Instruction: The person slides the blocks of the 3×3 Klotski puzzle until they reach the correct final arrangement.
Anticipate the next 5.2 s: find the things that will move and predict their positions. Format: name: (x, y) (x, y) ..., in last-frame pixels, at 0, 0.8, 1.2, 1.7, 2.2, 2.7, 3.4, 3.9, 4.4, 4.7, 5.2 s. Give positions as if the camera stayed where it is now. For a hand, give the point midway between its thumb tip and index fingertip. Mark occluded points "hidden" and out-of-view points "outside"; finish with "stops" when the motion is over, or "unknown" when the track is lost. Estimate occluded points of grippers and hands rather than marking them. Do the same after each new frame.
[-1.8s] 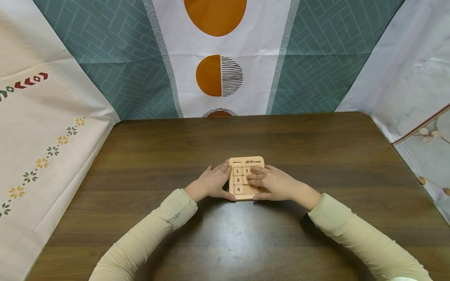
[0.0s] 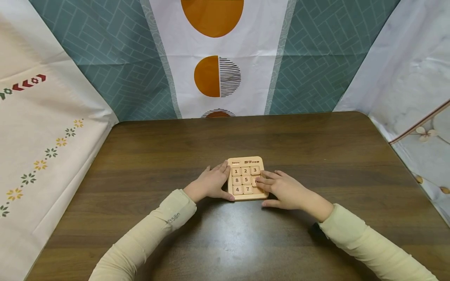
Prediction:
wooden number 4 tile: (238, 190) (238, 190) (238, 190) (238, 190) (238, 190) (238, 190) (238, 190) (244, 190) (247, 190) (247, 190) hidden
wooden number 5 tile: (246, 180) (246, 180) (246, 180) (246, 180) (254, 179) stops
wooden number 6 tile: (256, 180) (256, 180) (256, 180) (257, 188) stops
wooden number 7 tile: (247, 189) (247, 189) (247, 189) (247, 189) (247, 189) (248, 189) (246, 179) stops
right hand: (256, 194) (254, 193) (252, 191) (255, 198) (253, 191) (251, 201) (247, 199) (248, 205) (252, 202) (244, 196) (239, 196)

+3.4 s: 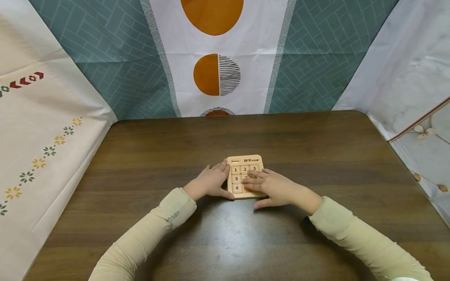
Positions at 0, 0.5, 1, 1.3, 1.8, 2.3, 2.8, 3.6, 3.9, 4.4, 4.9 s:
wooden number 4 tile: (237, 188) (244, 188) (247, 188) (247, 188) hidden hidden hidden (246, 178) stops
wooden number 7 tile: (245, 178) (246, 178) (246, 178) (246, 178) (246, 178) (245, 179) (236, 179) stops
wooden number 8 tile: (236, 179) (236, 179) (236, 179) (236, 179) (236, 181) (237, 188) (237, 188) (237, 188) (237, 188) (237, 188) (244, 188)
right hand: (246, 197) (247, 203) (251, 200) (244, 194) (239, 195) (244, 195) (238, 191) (249, 191) (255, 191) (254, 192) (247, 202)

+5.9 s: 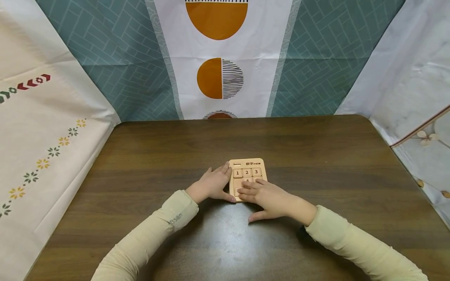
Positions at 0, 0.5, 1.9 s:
wooden number 4 tile: (247, 181) (243, 182) (238, 182)
right hand: (242, 207) (242, 196) (260, 197)

